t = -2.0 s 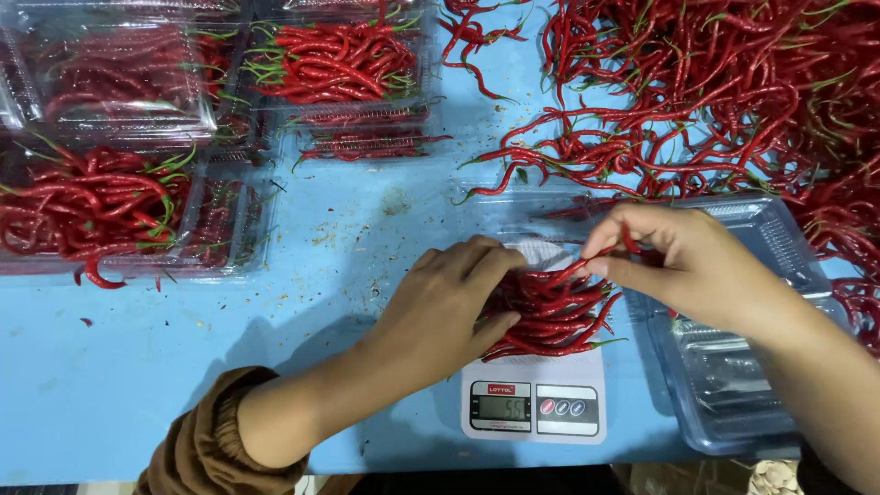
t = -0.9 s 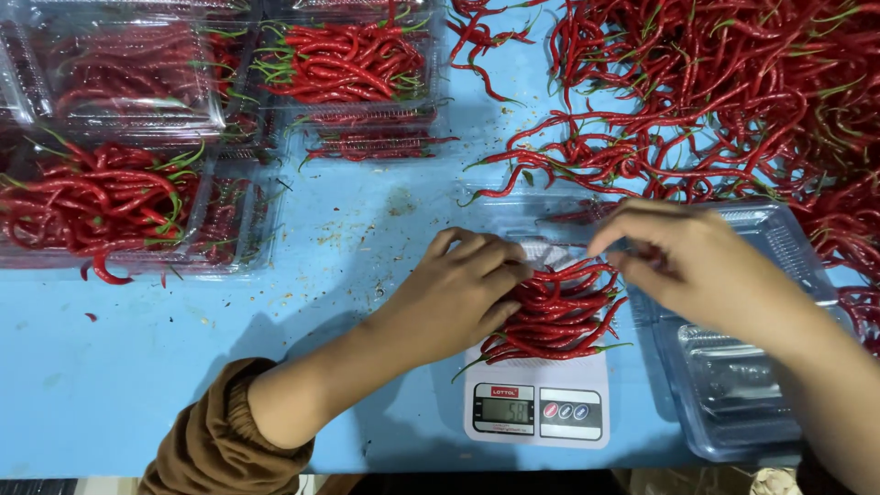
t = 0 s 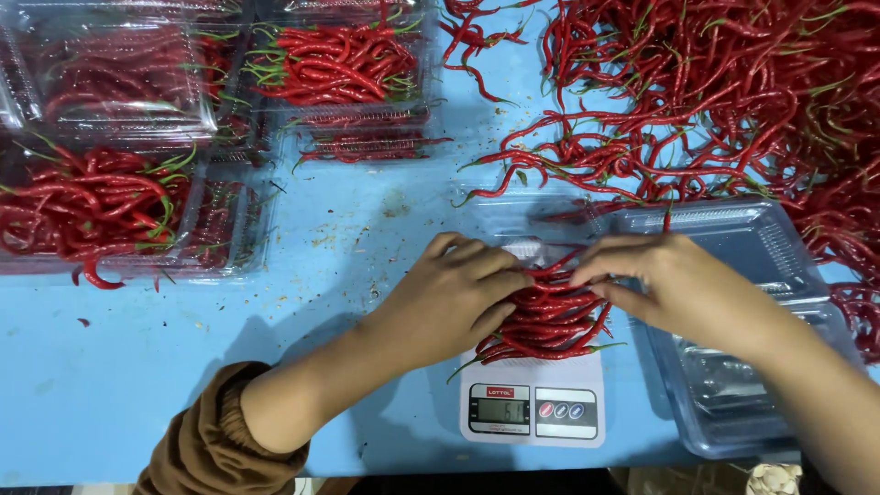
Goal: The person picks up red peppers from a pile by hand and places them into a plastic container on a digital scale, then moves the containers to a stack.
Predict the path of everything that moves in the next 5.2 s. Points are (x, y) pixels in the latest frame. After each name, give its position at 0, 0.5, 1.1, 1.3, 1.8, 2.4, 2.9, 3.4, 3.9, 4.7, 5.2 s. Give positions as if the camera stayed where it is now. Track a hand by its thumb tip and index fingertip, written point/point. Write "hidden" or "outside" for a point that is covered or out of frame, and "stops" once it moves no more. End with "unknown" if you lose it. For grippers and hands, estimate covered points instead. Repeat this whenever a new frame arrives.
slender red chili pepper: (667, 223) (667, 223) (680, 240) (646, 248) (576, 274) hidden hidden hidden hidden hidden hidden
curved red chili pepper: (502, 186) (502, 186) (502, 186) (502, 186) (502, 186) (499, 188) (503, 192) (549, 291) (550, 309) hidden hidden
handful of red chili peppers: hidden hidden hidden hidden hidden hidden hidden hidden (582, 167) (581, 149) (592, 143)
left hand: (515, 305)/(530, 284) (520, 299)/(536, 279) (502, 268)/(517, 257) (503, 268)/(520, 255) (493, 258)/(503, 243) (445, 214)/(451, 197) (450, 213)/(462, 194) (495, 264)/(510, 245) (485, 241)/(496, 230) (428, 202)/(460, 198) (430, 199)/(459, 198)
right hand: (592, 292)/(566, 287) (670, 289)/(676, 270) (686, 282)/(690, 258) (659, 294)/(655, 272) (567, 332)/(560, 322) (546, 182)/(525, 171) (525, 183)/(521, 179) (566, 310)/(570, 297) (573, 343)/(566, 326) (583, 177)/(584, 139) (596, 171)/(595, 133)

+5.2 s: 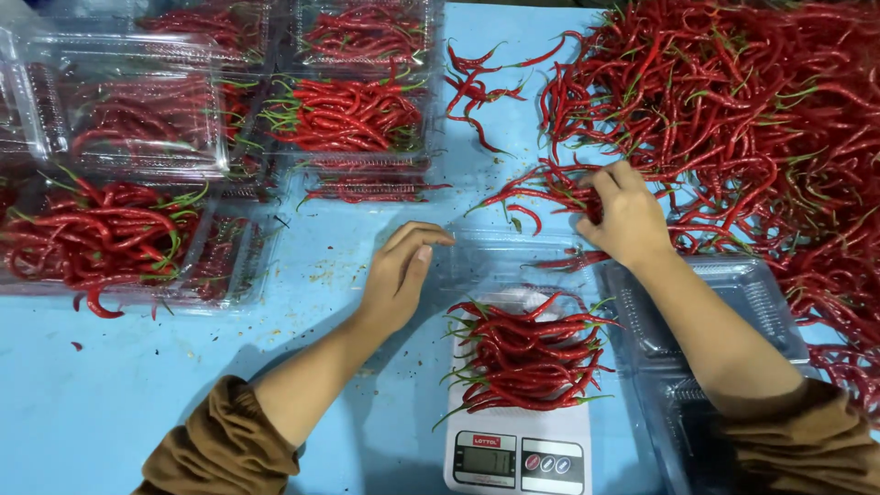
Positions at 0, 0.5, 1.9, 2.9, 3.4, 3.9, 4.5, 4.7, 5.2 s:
handful of red chili peppers: (583, 195) (588, 195) (644, 190) (693, 279) (607, 327) (581, 330) (666, 308) (654, 308) (606, 307)
left hand: (423, 245)/(452, 245) (425, 247)/(454, 249) (451, 265)/(467, 238) (468, 370)/(470, 365) (513, 361)/(510, 336) (519, 377)/(521, 357) (525, 383)/(523, 395) (543, 380)/(519, 392) (519, 363)/(505, 380)
right hand: (587, 221)/(586, 186) (585, 204)/(594, 182) (637, 164)/(630, 161) (671, 250)/(652, 235) (587, 302)/(562, 311) (581, 295)/(555, 308) (675, 257)/(642, 278) (658, 269)/(621, 280) (607, 312)/(582, 305)

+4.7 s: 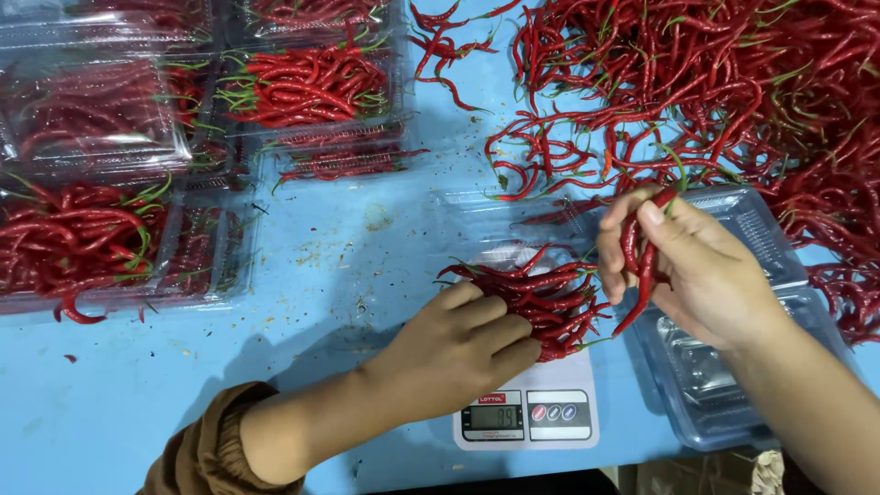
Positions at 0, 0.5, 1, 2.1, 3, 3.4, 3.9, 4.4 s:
handful of red chili peppers: (642, 250) (594, 256) (543, 274) (606, 233) (545, 317) (546, 339) (561, 309) (551, 283)
left hand: (537, 338)/(514, 352) (511, 323)/(499, 342) (522, 341)/(504, 350) (505, 333)/(501, 338) (489, 322)/(488, 294) (502, 338)/(509, 322) (486, 312)/(499, 283) (474, 296)/(492, 252)
right hand: (644, 211)/(608, 228) (596, 262)/(571, 258) (545, 286)/(532, 284) (595, 284)/(580, 229) (534, 343)/(544, 340) (539, 358)/(540, 367) (559, 328)/(534, 306) (562, 298)/(528, 273)

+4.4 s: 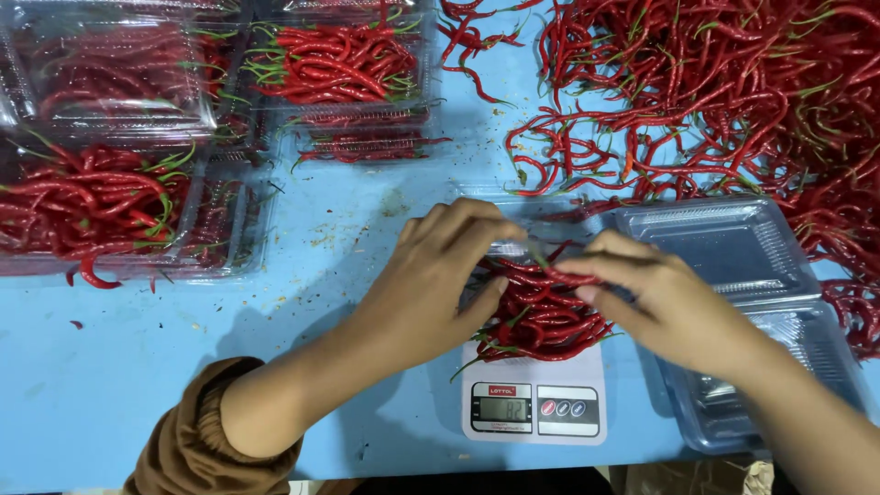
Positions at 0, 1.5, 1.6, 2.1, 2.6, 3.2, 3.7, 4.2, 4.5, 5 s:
handful of red chili peppers: (569, 278) (543, 286) (543, 286) (543, 286) (543, 286) hidden hidden hidden hidden hidden
left hand: (499, 284)/(521, 240) (485, 237)/(489, 239) (485, 230)/(492, 232) (481, 220)/(491, 220) (480, 221)/(491, 223) stops
right hand: (584, 292)/(551, 265) (569, 162)/(573, 124) (578, 161)/(578, 124) (583, 157)/(590, 116) (639, 129)/(633, 96) (627, 151)/(619, 119) (619, 135)/(624, 113) (619, 125)/(632, 109) (626, 121)/(635, 118) (626, 141)/(615, 101)

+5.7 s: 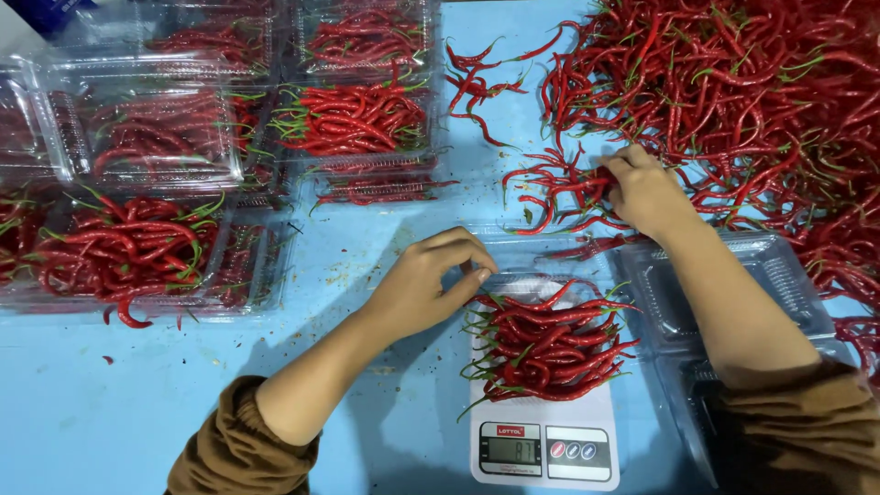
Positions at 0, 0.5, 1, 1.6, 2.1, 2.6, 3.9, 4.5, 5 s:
handful of long red chili peppers: (600, 182) (598, 182) (597, 182) (610, 158) (653, 120) (690, 180) (656, 217) (650, 219) (604, 281)
left hand: (487, 268)/(497, 270) (484, 266)/(495, 271) (484, 265)/(496, 270) (485, 269)/(496, 273) (482, 268)/(494, 273) (503, 283)/(511, 237) (512, 326)/(511, 319) (513, 317)/(530, 318) (491, 295)/(507, 284)
right hand: (613, 195)/(602, 165) (610, 190)/(611, 172) (611, 199)/(603, 172) (625, 172)/(616, 147) (640, 113)/(644, 113) (672, 141)/(677, 134) (635, 229)/(638, 223) (622, 234)/(624, 224) (593, 301)/(566, 293)

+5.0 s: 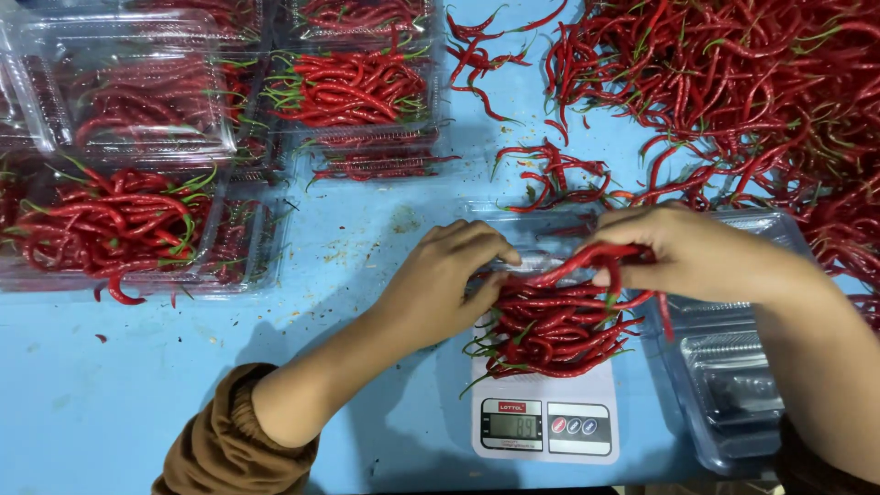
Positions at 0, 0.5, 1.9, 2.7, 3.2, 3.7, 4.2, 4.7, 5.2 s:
handful of long red chili peppers: (610, 261) (562, 268) (560, 271) (600, 251) (656, 180) (599, 303) (609, 339) (631, 303) (622, 312)
left hand: (495, 276)/(512, 264) (525, 296)/(521, 282) (510, 294)/(533, 252) (522, 291)/(519, 268) (522, 289)/(526, 216) (519, 290)/(535, 275) (525, 301)/(536, 290) (548, 350)/(548, 299) (523, 335)/(520, 321)
right hand: (598, 282)/(571, 273) (567, 297)/(576, 285) (574, 282)/(549, 267) (591, 274)/(604, 286) (630, 204)/(623, 210) (609, 336)/(611, 324) (624, 363)/(638, 351) (624, 336)/(606, 332) (620, 338)/(602, 312)

